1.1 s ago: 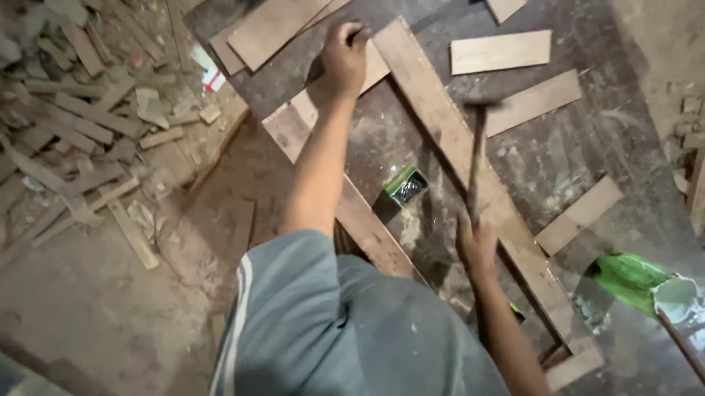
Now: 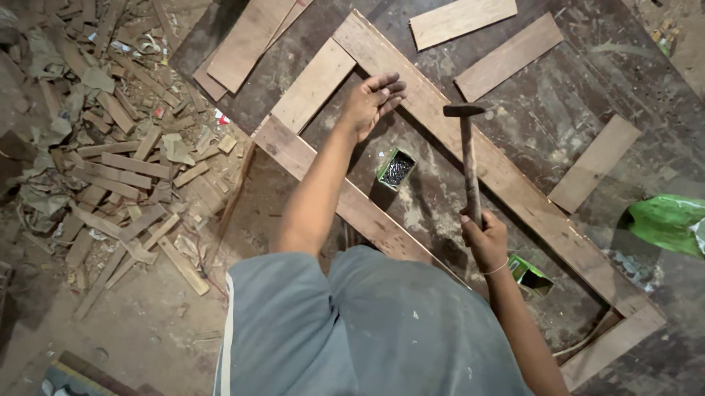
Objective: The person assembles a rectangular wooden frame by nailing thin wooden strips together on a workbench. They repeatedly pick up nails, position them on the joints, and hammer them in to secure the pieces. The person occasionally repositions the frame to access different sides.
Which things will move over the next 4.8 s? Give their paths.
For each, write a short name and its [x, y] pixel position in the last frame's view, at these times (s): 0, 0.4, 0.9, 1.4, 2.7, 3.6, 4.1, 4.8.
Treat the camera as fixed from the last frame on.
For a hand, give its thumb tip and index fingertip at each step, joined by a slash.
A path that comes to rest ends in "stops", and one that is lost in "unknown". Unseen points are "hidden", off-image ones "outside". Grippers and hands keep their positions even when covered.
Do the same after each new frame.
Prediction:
hammer with wooden handle: [469, 160] [469, 157] [469, 152] [439, 133] [615, 249] [427, 128] [457, 114] [490, 200]
right hand: [463, 219]/[462, 217] [466, 217]/[466, 216] [463, 207]/[469, 215] [447, 187]/[458, 189] [524, 202]/[520, 190] [443, 176]/[456, 180] [457, 154]/[474, 169] [475, 244]/[479, 253]

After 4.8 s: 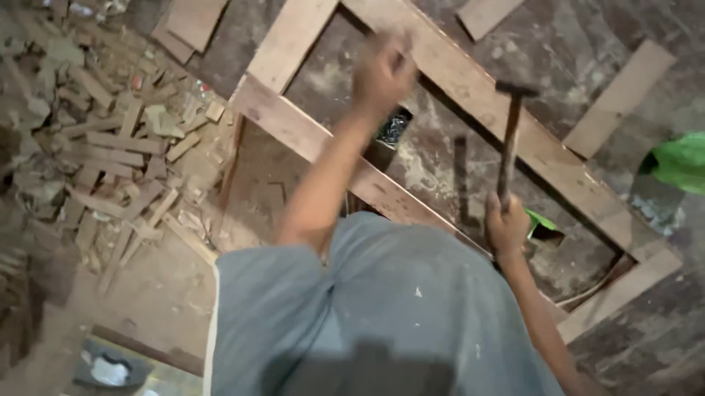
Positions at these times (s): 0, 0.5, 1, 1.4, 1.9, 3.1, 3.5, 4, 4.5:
hammer with wooden handle: [510, 141] [521, 174] [562, 170] [569, 166] [491, 118] [635, 148] [486, 140] [467, 182] [478, 177]
rectangular wooden frame: [446, 156] [446, 156] [446, 156] [446, 156] [446, 156] [446, 156] [446, 156] [464, 166] [494, 172]
left hand: [409, 56]/[409, 44] [445, 98]/[444, 78] [436, 122]/[447, 107] [437, 125]/[442, 115] [455, 69]/[454, 60] [460, 17]/[458, 9] [464, 21]/[463, 6] [489, 125]/[523, 84] [516, 137]/[557, 88]
right hand: [493, 191]/[499, 200] [507, 224]/[511, 228] [530, 223]/[530, 232] [530, 220]/[525, 229] [493, 170]/[505, 180] [538, 188]/[538, 179] [475, 193]/[485, 200] [481, 234]/[485, 229] [505, 257]/[512, 247]

